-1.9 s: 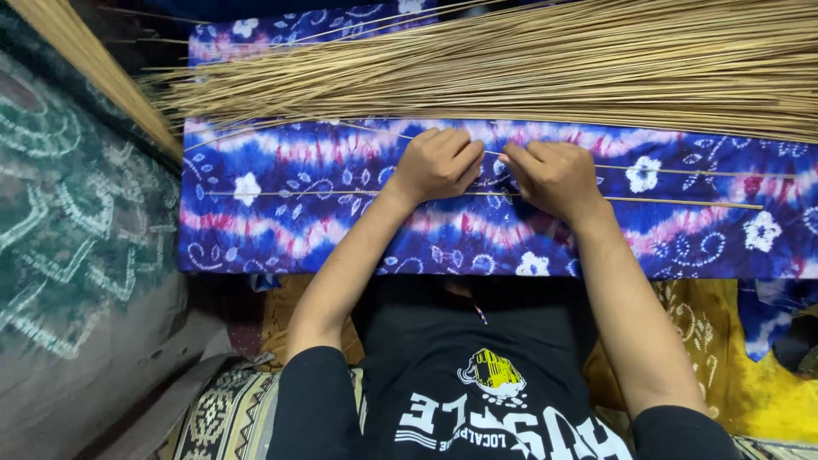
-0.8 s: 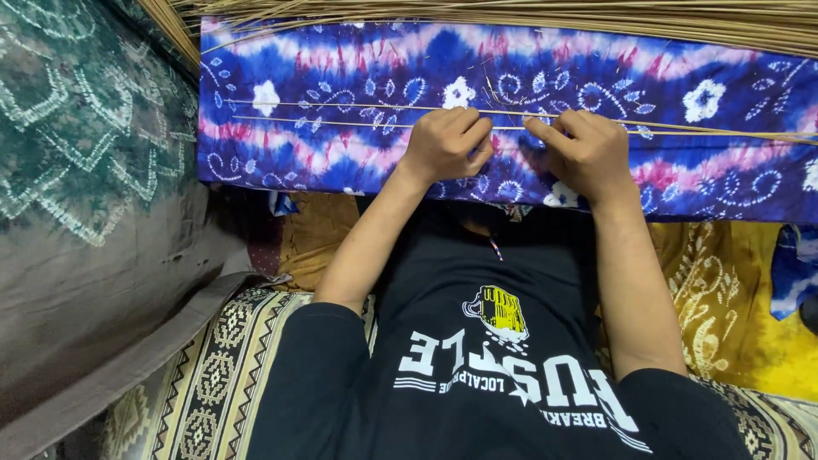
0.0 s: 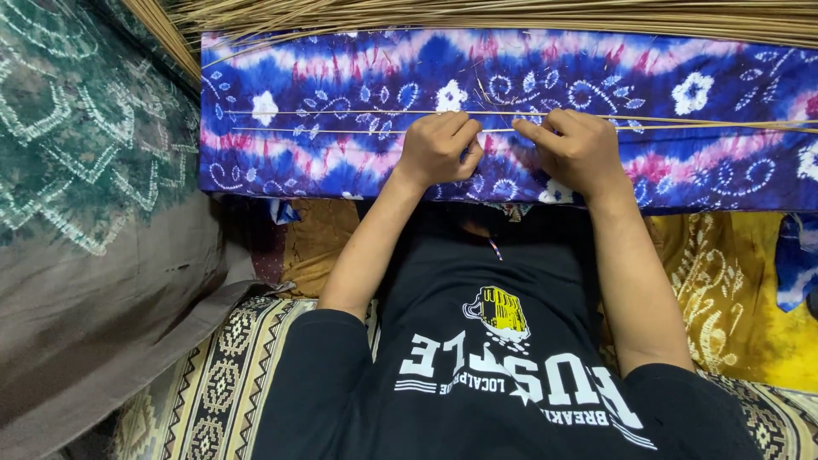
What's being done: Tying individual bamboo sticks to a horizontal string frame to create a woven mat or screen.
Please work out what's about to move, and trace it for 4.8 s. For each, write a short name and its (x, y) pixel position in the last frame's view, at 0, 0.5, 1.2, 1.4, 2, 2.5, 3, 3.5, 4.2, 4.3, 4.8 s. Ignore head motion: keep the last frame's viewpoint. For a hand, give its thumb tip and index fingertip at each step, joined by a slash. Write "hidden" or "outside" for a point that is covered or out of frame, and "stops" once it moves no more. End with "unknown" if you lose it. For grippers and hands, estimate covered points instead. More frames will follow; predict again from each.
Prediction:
thin bamboo stick: (518, 130) (516, 130) (513, 130) (513, 130) (512, 131) (518, 131) (515, 132) (513, 135) (493, 118) (490, 118) (488, 132)
left hand: (473, 136)/(469, 139) (474, 135)/(470, 139) (471, 135)/(472, 137) (477, 133)/(472, 137) (470, 138)/(472, 136) (481, 134)/(475, 134) (482, 128)/(470, 137) (471, 124)/(476, 132) (286, 125)/(288, 131) (302, 131)/(298, 136) (438, 128)/(425, 134)
right hand: (544, 126)/(511, 125) (545, 125)/(512, 124) (544, 126)/(512, 125) (546, 125)/(515, 124) (540, 127)/(518, 126) (544, 125)/(528, 130) (641, 127)/(637, 132) (522, 133)/(520, 134) (725, 139)/(726, 139) (702, 138)/(706, 139) (584, 140)/(588, 138)

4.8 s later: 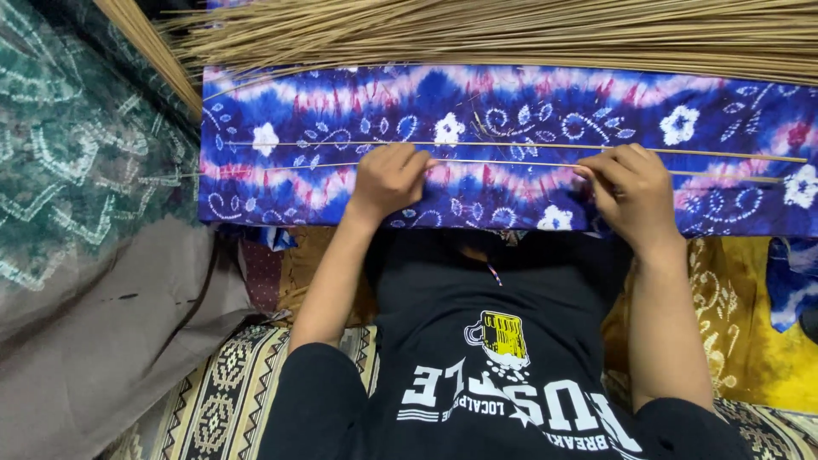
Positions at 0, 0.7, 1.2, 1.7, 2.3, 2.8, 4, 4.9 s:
thin bamboo stick: (486, 162) (467, 163) (440, 148) (432, 152) (427, 151) (425, 153) (411, 150) (397, 155)
left hand: (437, 159)/(424, 164) (446, 166)/(440, 169) (479, 147)/(469, 155) (476, 150)/(466, 159) (476, 150)/(467, 159) (477, 151)/(467, 159) (489, 146)/(488, 145) (485, 149)/(489, 147)
right hand: (578, 169)/(582, 167) (561, 158)/(544, 160) (525, 150)/(511, 149) (520, 149)/(518, 153) (520, 149)/(516, 150) (520, 149)/(518, 152) (516, 144)/(519, 145) (501, 160)/(510, 143)

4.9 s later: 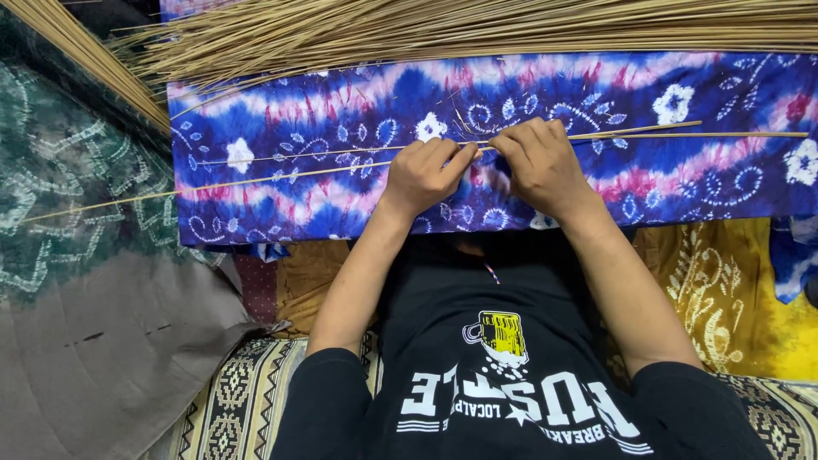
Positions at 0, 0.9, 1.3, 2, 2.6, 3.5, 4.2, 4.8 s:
left hand: (469, 150)/(474, 146) (469, 148)/(473, 144) (467, 145)/(472, 141) (469, 146)/(471, 143) (460, 141)/(458, 139) (478, 150)/(476, 144) stops
right hand: (487, 160)/(495, 141) (501, 144)/(497, 147) (505, 139)/(502, 144) (503, 145)/(504, 140) (514, 130)/(513, 127) (505, 132)/(509, 136) stops

